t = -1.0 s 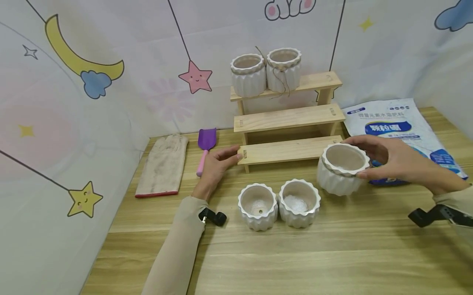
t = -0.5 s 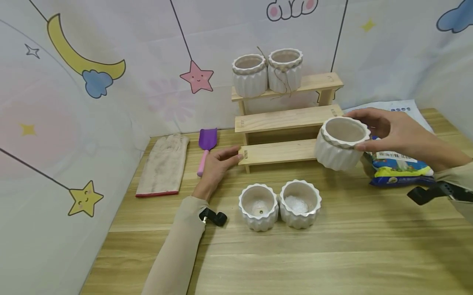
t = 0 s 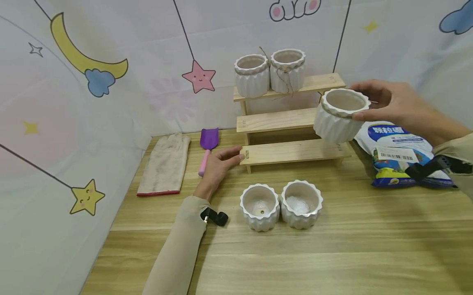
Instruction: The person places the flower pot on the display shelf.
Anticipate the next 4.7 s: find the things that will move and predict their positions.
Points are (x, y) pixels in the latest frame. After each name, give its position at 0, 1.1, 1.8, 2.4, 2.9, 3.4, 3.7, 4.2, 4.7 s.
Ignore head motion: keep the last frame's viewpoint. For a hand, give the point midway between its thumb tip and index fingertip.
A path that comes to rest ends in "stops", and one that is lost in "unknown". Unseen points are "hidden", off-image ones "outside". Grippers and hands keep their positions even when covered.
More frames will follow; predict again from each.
white ribbed flower pot with twine: (341, 116) (338, 75) (330, 69) (325, 67) stops
right hand: (344, 107) (341, 65) (331, 58) (327, 57) (326, 56) (327, 57) (331, 55) (341, 52) (330, 91)

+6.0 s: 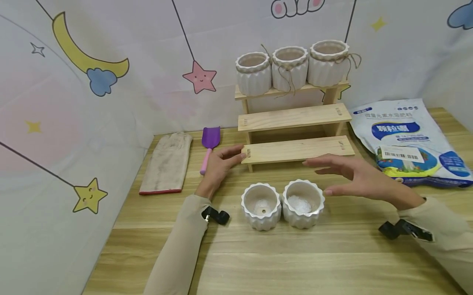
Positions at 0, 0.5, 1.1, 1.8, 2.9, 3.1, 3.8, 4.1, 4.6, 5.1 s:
white ribbed scalloped flower pot: (303, 203) (303, 203) (303, 204) (303, 203) (305, 200) (305, 200) (306, 190) (305, 178) (296, 153) (287, 134)
right hand: (310, 174) (307, 188) (302, 193) (304, 195) (303, 193) (304, 192) (306, 181) (305, 169) (298, 144) (289, 125)

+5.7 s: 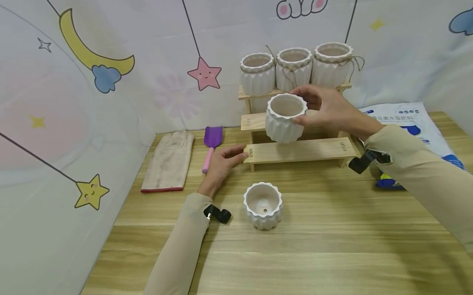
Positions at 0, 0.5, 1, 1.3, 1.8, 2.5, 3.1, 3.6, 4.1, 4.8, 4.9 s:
white ribbed scalloped flower pot: (286, 118) (283, 113) (282, 111) stops
right hand: (287, 110) (284, 105) (282, 103) (280, 103) (279, 102) (280, 101) (288, 97) (295, 109) (287, 139) (271, 177) (270, 180)

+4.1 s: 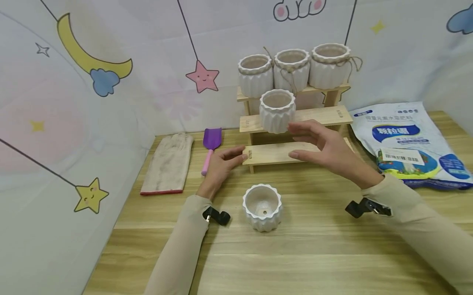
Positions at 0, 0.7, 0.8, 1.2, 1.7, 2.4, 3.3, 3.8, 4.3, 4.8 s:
white ribbed scalloped flower pot: (262, 207) (262, 207) (262, 207) (262, 207) (262, 207) (262, 208) (262, 207) (263, 206) (266, 203) (270, 195)
right hand: (285, 141) (270, 179) (269, 182) (265, 192) (263, 197) (262, 199) (261, 201) (262, 200) (265, 196) (270, 188)

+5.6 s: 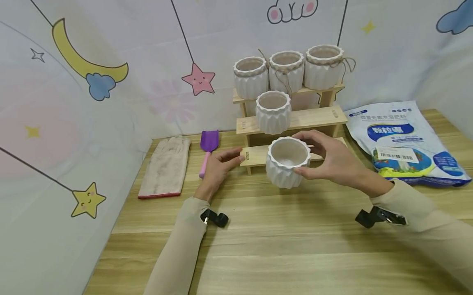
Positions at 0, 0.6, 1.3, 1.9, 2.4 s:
white ribbed scalloped flower pot: (287, 162) (302, 133) (310, 116) (312, 110) (311, 109)
right hand: (288, 155) (303, 126) (311, 108) (310, 101) (309, 102)

